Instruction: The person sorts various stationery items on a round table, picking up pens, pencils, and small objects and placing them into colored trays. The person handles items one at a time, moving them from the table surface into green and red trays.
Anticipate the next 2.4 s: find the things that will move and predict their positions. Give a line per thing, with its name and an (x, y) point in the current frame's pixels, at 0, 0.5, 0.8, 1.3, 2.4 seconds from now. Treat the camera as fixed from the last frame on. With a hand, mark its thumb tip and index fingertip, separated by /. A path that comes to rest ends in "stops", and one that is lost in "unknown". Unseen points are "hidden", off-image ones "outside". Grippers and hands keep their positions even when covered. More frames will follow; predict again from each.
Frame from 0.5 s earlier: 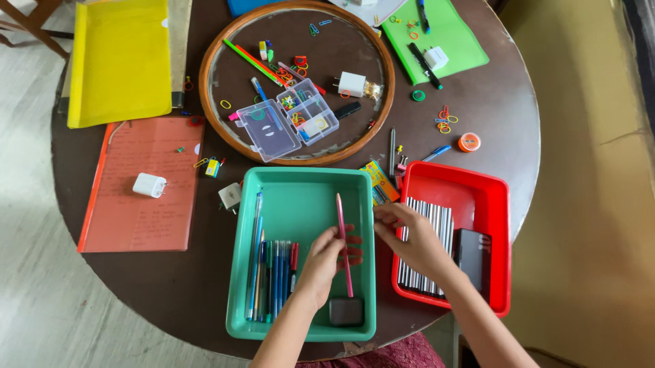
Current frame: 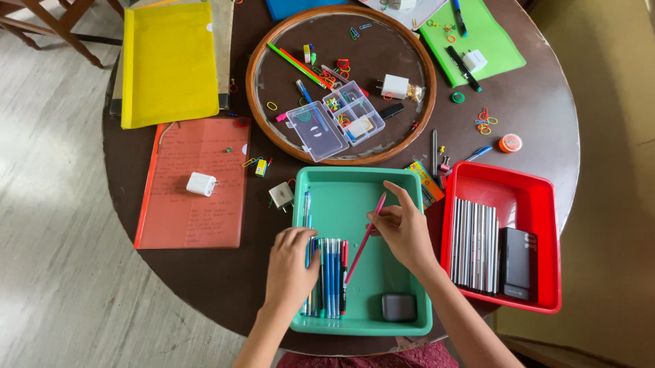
pink pen: (365, 238) (303, 258) (302, 278) (307, 277) (286, 270)
left hand: (318, 251)/(313, 232) (301, 276)/(304, 254) (302, 279)/(305, 264) (302, 282)/(304, 272) (237, 192)/(239, 188)
right hand: (371, 216)/(382, 187) (309, 236)/(310, 211) (312, 238)/(307, 219) (317, 243)/(314, 226) (321, 195)/(318, 182)

